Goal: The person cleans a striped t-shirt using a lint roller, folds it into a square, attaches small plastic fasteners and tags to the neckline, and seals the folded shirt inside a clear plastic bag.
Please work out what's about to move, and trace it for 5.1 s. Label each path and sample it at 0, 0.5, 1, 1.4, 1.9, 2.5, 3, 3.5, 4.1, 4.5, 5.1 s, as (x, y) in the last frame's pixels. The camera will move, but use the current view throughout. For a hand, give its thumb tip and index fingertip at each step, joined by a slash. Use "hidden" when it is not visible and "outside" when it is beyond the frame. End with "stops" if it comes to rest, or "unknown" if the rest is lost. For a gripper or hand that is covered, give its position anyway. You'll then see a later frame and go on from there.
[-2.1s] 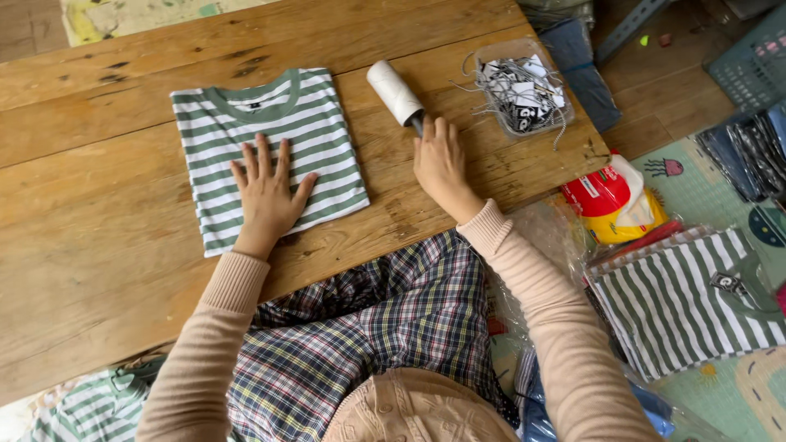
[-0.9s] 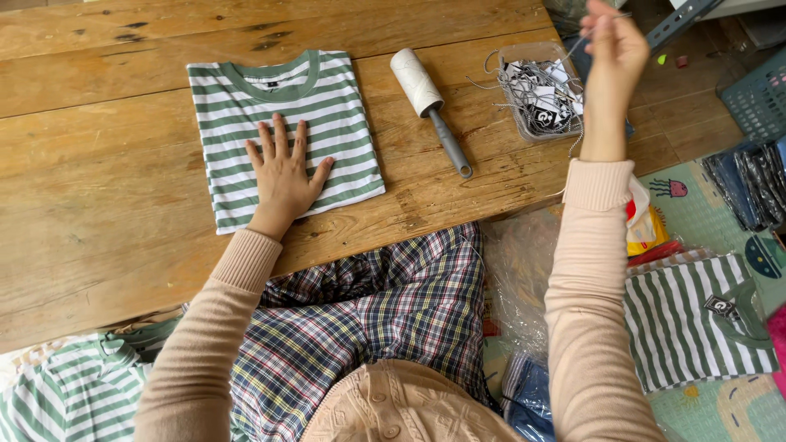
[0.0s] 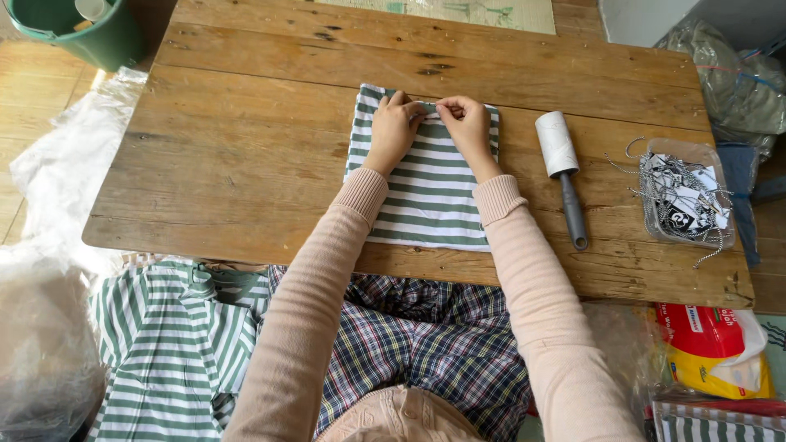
left hand: (422, 120)/(421, 116) (419, 113)/(418, 112) (420, 116)/(420, 113) (421, 116)/(422, 114) (418, 116)/(420, 114) (420, 117)/(422, 114) (421, 116)/(422, 113) (422, 113)/(421, 112) (417, 117)/(420, 110) (416, 120)/(419, 111) (406, 114)/(419, 112)
right hand: (439, 109)/(438, 104) (434, 111)/(433, 110) (436, 116)/(433, 114) (434, 112)/(432, 111) (435, 114)/(431, 114) (433, 115)/(432, 118) (433, 117)/(432, 120) (428, 117)/(428, 117) (429, 121)/(430, 109) (428, 117)/(427, 115) (432, 116)/(431, 116)

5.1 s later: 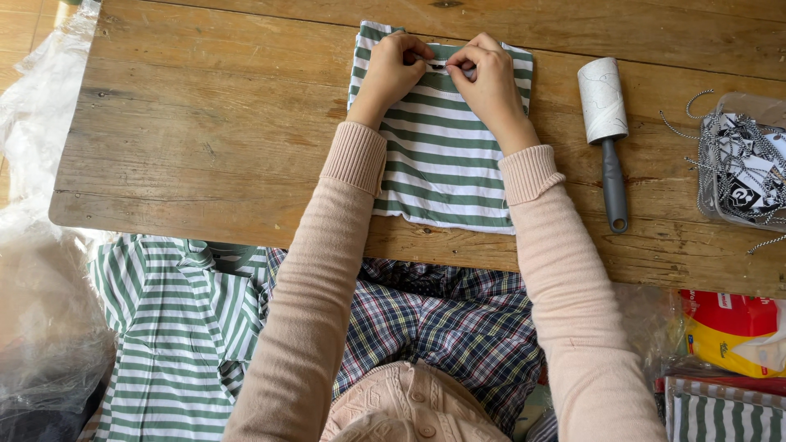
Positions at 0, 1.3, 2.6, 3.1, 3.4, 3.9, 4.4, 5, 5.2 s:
black and white tag string: (438, 64) (443, 64) (439, 65) (439, 62) (441, 59) (455, 66) (460, 77) (454, 68) (450, 68)
black hang tag with G logo: hidden hidden hidden hidden hidden hidden (740, 195) (771, 187) (773, 132)
left hand: (416, 63)/(432, 59) (432, 61)/(437, 59) (425, 64)/(430, 63) (426, 57)/(426, 58) (423, 44)/(423, 47) (428, 54)/(429, 51) stops
right hand: (449, 65)/(448, 66) (445, 65)/(447, 63) (445, 64)/(444, 64) (445, 64)/(444, 64) (448, 69)/(448, 65) (537, 52)/(539, 46) (743, 204)/(759, 190) (783, 191)/outside outside

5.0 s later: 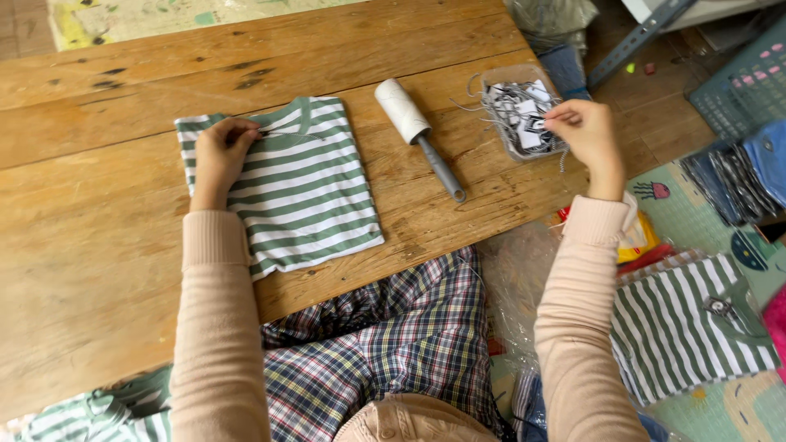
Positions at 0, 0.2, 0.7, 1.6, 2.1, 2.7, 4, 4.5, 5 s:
black and white tag string: (278, 131) (275, 133) (255, 124) (250, 126) (252, 127) (257, 124) (262, 120) (257, 123) (258, 125)
black hang tag with G logo: (538, 124) (502, 91) (263, 142) (250, 138) (254, 140) (249, 140) (253, 139) (258, 155) (255, 155)
right hand: (546, 124)/(547, 114) (503, 79)/(498, 72) (251, 128)/(253, 118) (249, 130)/(247, 124) (253, 129)/(257, 130) (261, 117)/(263, 117) (273, 103)/(272, 98) (259, 121)/(261, 102) (256, 121)/(258, 103)

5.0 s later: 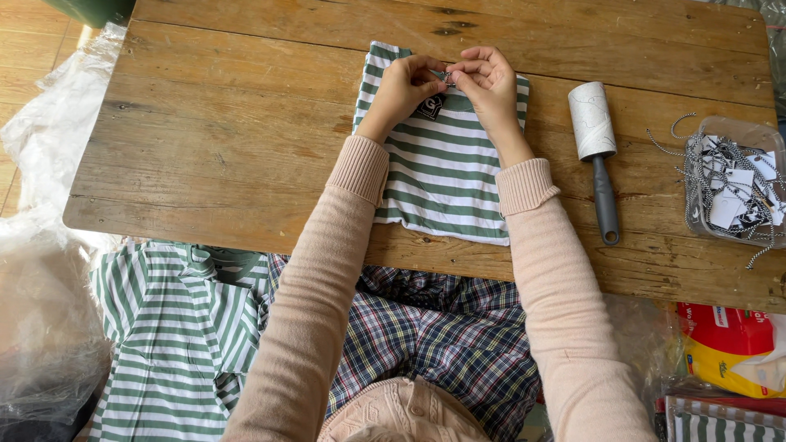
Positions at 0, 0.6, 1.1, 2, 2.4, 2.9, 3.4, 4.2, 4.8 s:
black hang tag with G logo: (429, 107) (429, 105) (430, 101) (434, 91) stops
left hand: (447, 86)/(444, 69) (446, 82)/(442, 80) (440, 76)/(438, 77) (443, 66)/(439, 65) (446, 74)/(444, 63) (446, 79)/(440, 76) (442, 80)/(438, 81) stops
right hand: (451, 74)/(464, 56) (448, 74)/(450, 72) (444, 90)/(445, 85) (452, 71)/(453, 66) (449, 73)/(453, 64) (442, 80)/(442, 76) (447, 78)/(444, 76) (447, 85)/(446, 86) (441, 86)/(449, 75)

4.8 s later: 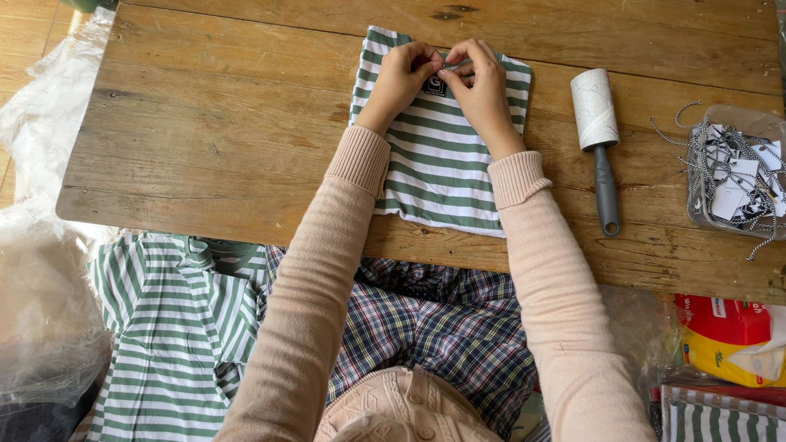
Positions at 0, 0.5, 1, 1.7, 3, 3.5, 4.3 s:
black and white tag string: (445, 65) (443, 67) (443, 69) hidden (429, 83) stops
black hang tag with G logo: (435, 83) (434, 83) (435, 84) hidden (424, 103) stops
clear plastic bag: hidden hidden hidden hidden (669, 396) outside (377, 156)
left hand: (440, 63)/(440, 66) (431, 60)/(434, 63) (424, 57)/(428, 60) (438, 113)/(443, 115) (436, 152)/(443, 127) (557, 270)/(571, 172) (319, 141)/(300, 130)
right hand: (442, 72)/(449, 61) (450, 62)/(450, 67) (459, 64)/(459, 67) (486, 83)/(470, 72) outside outside (411, 188)/(410, 161)

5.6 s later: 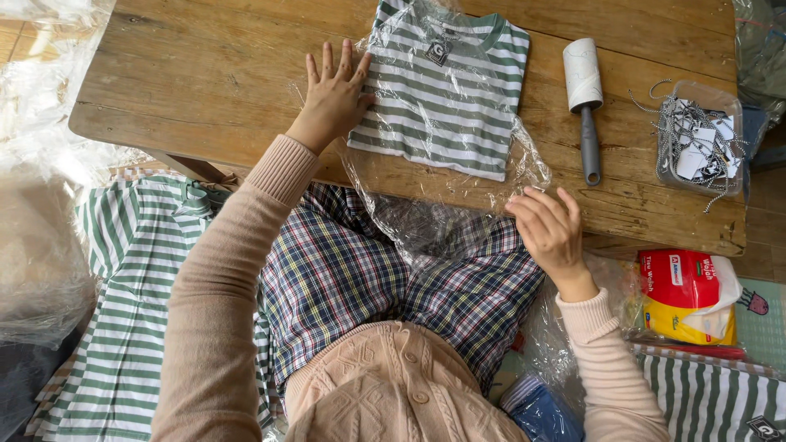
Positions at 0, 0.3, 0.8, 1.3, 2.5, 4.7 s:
folded green and white striped t-shirt: (440, 92) (440, 92) (440, 92) (442, 88) (453, 108) (502, 82)
clear plastic bag: (430, 135) (419, 127) (403, 119) (338, 80) (263, 62) hidden
left hand: (376, 93)/(368, 51) (420, 150)/(408, 138) (450, 224)/(436, 134) (360, 128)/(368, 96) (326, 117)/(329, 93) unknown
right hand: (512, 210)/(506, 204) (492, 201)/(491, 196) (487, 183)/(486, 173) (499, 37)/(491, 6) (440, 66)/(453, 23) (528, 90)/(512, 80)

